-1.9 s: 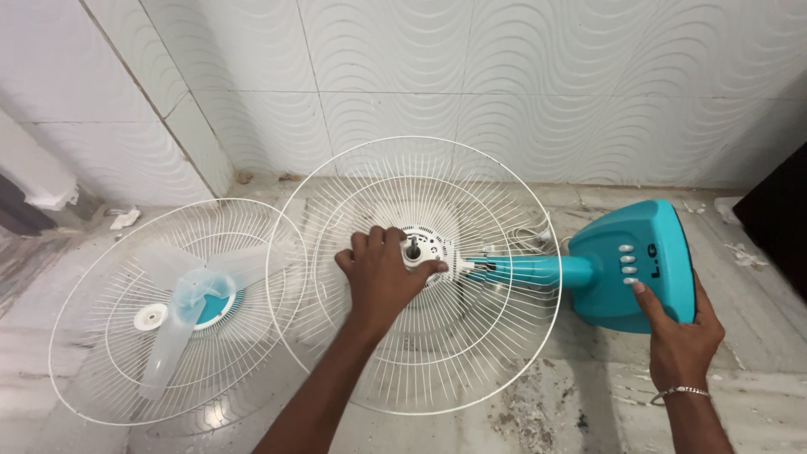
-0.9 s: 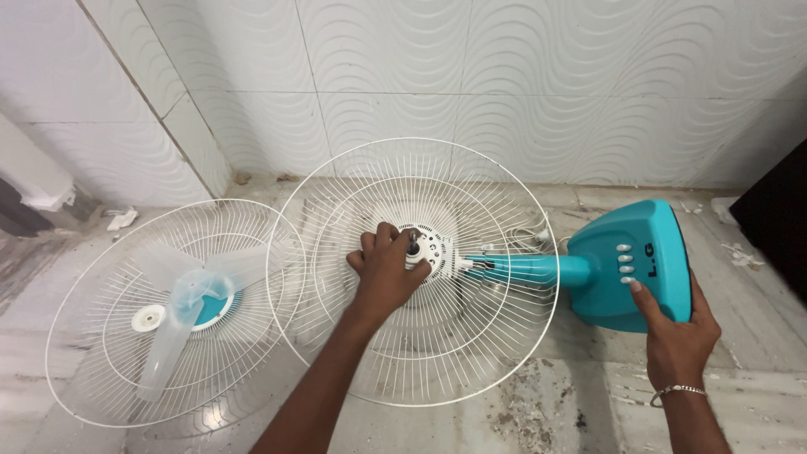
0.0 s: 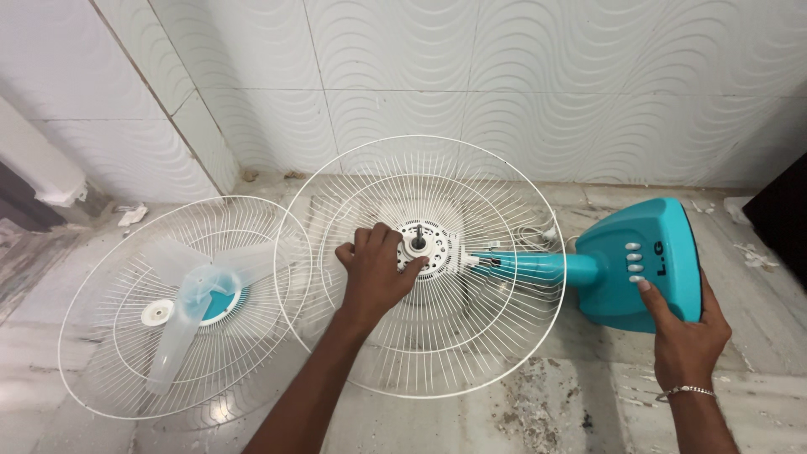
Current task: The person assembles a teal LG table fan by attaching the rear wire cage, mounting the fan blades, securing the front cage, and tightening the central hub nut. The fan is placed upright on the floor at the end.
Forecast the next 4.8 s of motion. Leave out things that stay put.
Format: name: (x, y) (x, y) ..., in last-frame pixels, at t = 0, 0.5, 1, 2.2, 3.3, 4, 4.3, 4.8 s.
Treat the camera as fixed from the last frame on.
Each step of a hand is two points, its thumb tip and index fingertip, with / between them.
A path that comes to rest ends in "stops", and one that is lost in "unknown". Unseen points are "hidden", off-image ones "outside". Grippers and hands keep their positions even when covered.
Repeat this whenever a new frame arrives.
left hand: (425, 265)/(403, 243) (410, 261)/(409, 237) (397, 272)/(412, 235) (445, 273)/(418, 238) (428, 269)/(419, 240) (424, 273)/(426, 239) (424, 275)/(426, 241) (379, 277)/(351, 224)

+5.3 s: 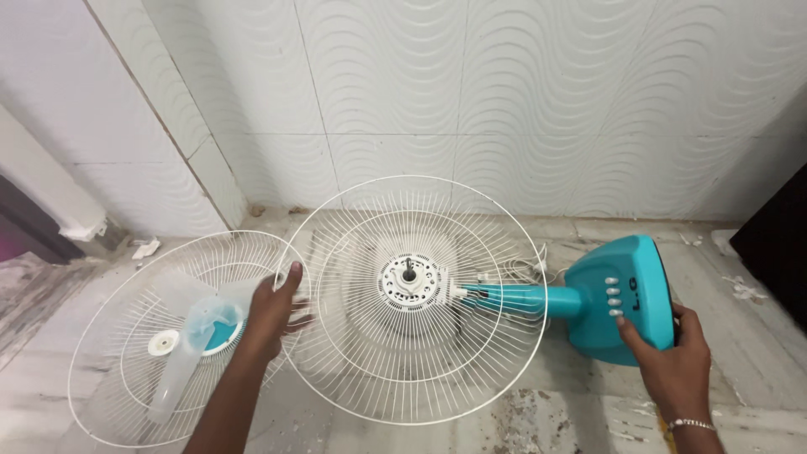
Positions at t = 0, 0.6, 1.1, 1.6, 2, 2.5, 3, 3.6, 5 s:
teal table fan with rear wire cage: (523, 299) (524, 300) (526, 301) (527, 296) (532, 286) (533, 283) (532, 286) (533, 277) (520, 279)
left hand: (297, 267)/(281, 278) (281, 279)/(294, 278) (278, 291)/(292, 285) (288, 301)/(300, 289) (316, 298)/(301, 296) (324, 293)/(297, 298) (336, 310)/(286, 282) (315, 346)/(282, 296) (427, 355)/(426, 304)
right hand: (620, 320)/(664, 306) (617, 330)/(671, 314) (618, 316)/(665, 302) (619, 308)/(663, 285) (621, 309)/(668, 288) (618, 323)/(669, 314) (605, 371)/(639, 381) (597, 364)/(624, 380) (504, 331)/(485, 318)

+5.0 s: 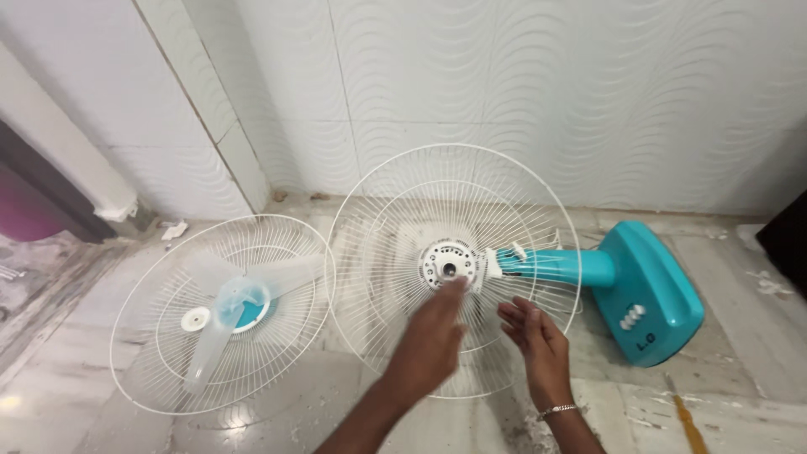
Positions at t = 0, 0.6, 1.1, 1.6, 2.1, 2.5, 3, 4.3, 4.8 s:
translucent three-blade propeller: (241, 301) (241, 301) (241, 301) (241, 301) (238, 297) (183, 248) (201, 185) (468, 258) (460, 269)
left hand: (463, 328)/(464, 281) (454, 349)/(460, 301) (328, 299)/(316, 270) (247, 325)/(201, 316) (248, 325)/(201, 317) (227, 297)/(171, 298) (273, 245)/(220, 247) (433, 324)/(411, 262) (429, 334)/(407, 275)
right hand: (535, 309)/(514, 298) (575, 292)/(533, 284) (506, 335)/(515, 323) (517, 332)/(522, 324) (509, 335)/(517, 329) (508, 331)/(514, 312) (517, 332)/(517, 309) (567, 292)/(584, 263) (524, 300)/(531, 274)

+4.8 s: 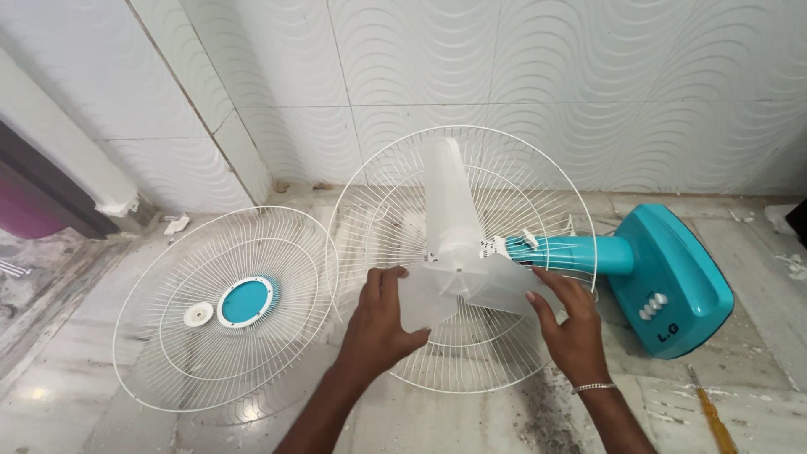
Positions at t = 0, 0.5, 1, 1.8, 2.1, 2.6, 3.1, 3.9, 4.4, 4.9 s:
left hand: (427, 334)/(404, 272) (423, 329)/(400, 256) (430, 330)/(409, 258) (431, 334)/(410, 262) (431, 329)/(411, 260) (428, 321)/(406, 254) (443, 327)/(436, 258) (346, 292)/(332, 283) (333, 306)/(319, 296) (217, 311)/(190, 301)
right hand: (528, 297)/(535, 269) (532, 291)/(532, 262) (548, 288)/(546, 263) (549, 287)/(544, 264) (548, 289)/(542, 265) (519, 305)/(531, 261) (505, 317)/(515, 271) (539, 323)/(563, 281) (493, 350)/(501, 293) (514, 328)/(524, 280)

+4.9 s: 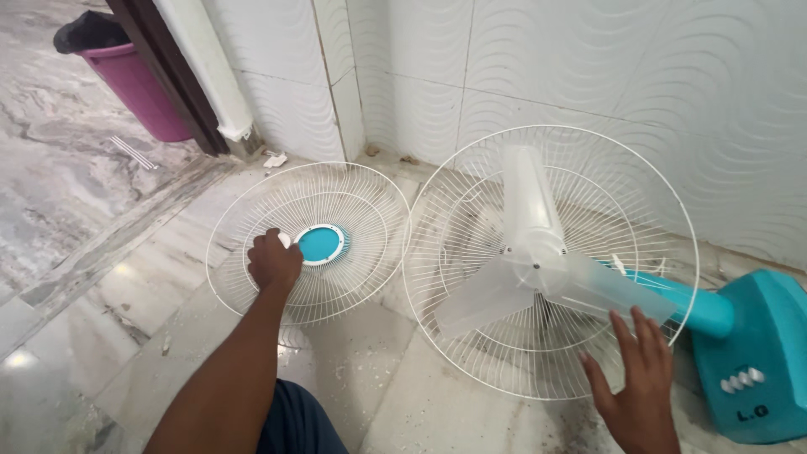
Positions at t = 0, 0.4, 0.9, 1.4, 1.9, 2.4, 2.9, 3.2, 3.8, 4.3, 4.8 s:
translucent three-blade propeller: (536, 261) (536, 261) (536, 261) (536, 261) (536, 261) (562, 273) (555, 273) (556, 272) (560, 272) stops
white blade cap nut: (282, 241) (283, 243) (284, 245) (324, 194) (526, 251) (601, 286) (582, 287) (581, 269) (581, 278) (596, 288) (601, 287)
left hand: (298, 249)/(278, 234) (286, 267)/(288, 231) (290, 250)/(283, 244) (353, 195)/(318, 176) (511, 258)/(507, 237) (571, 293)/(578, 270) (557, 294)/(561, 258) (553, 273)/(546, 236) (553, 278)/(542, 249) (566, 296)/(568, 263) (569, 295)/(575, 262)
right hand: (586, 360)/(615, 316) (588, 373)/(616, 334) (589, 373)/(616, 334) (612, 345)/(649, 311) (668, 338)/(717, 308) (646, 325)/(684, 288) (635, 350)/(671, 317) stops

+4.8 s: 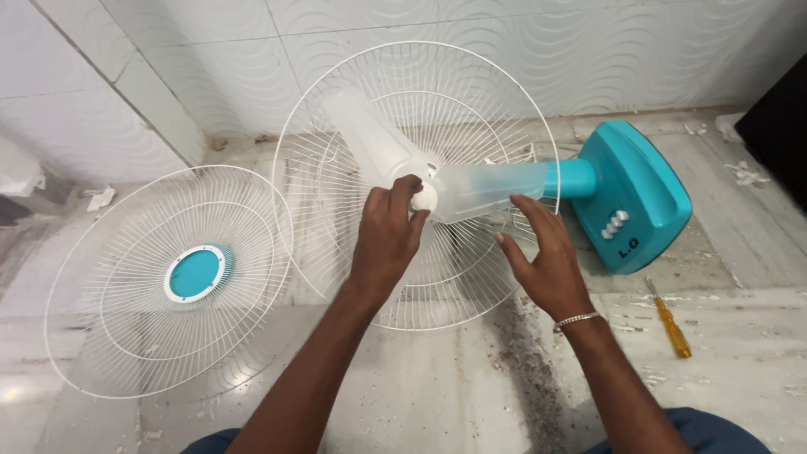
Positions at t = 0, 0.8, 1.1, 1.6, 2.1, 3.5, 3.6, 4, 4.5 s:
left hand: (426, 212)/(417, 179) (419, 216)/(409, 166) (432, 212)/(425, 189) (447, 216)/(412, 202) (415, 217)/(419, 179) (421, 216)/(412, 193) (421, 214)/(412, 193) (420, 211)/(407, 194) (419, 219)/(412, 187)
right hand: (498, 237)/(513, 195) (500, 235)/(515, 193) (497, 235)/(512, 194) (497, 236)/(512, 193) (492, 238)/(505, 196) (472, 247)/(485, 203) (471, 248)/(477, 213) (465, 256)/(463, 241) (457, 263)/(458, 249)

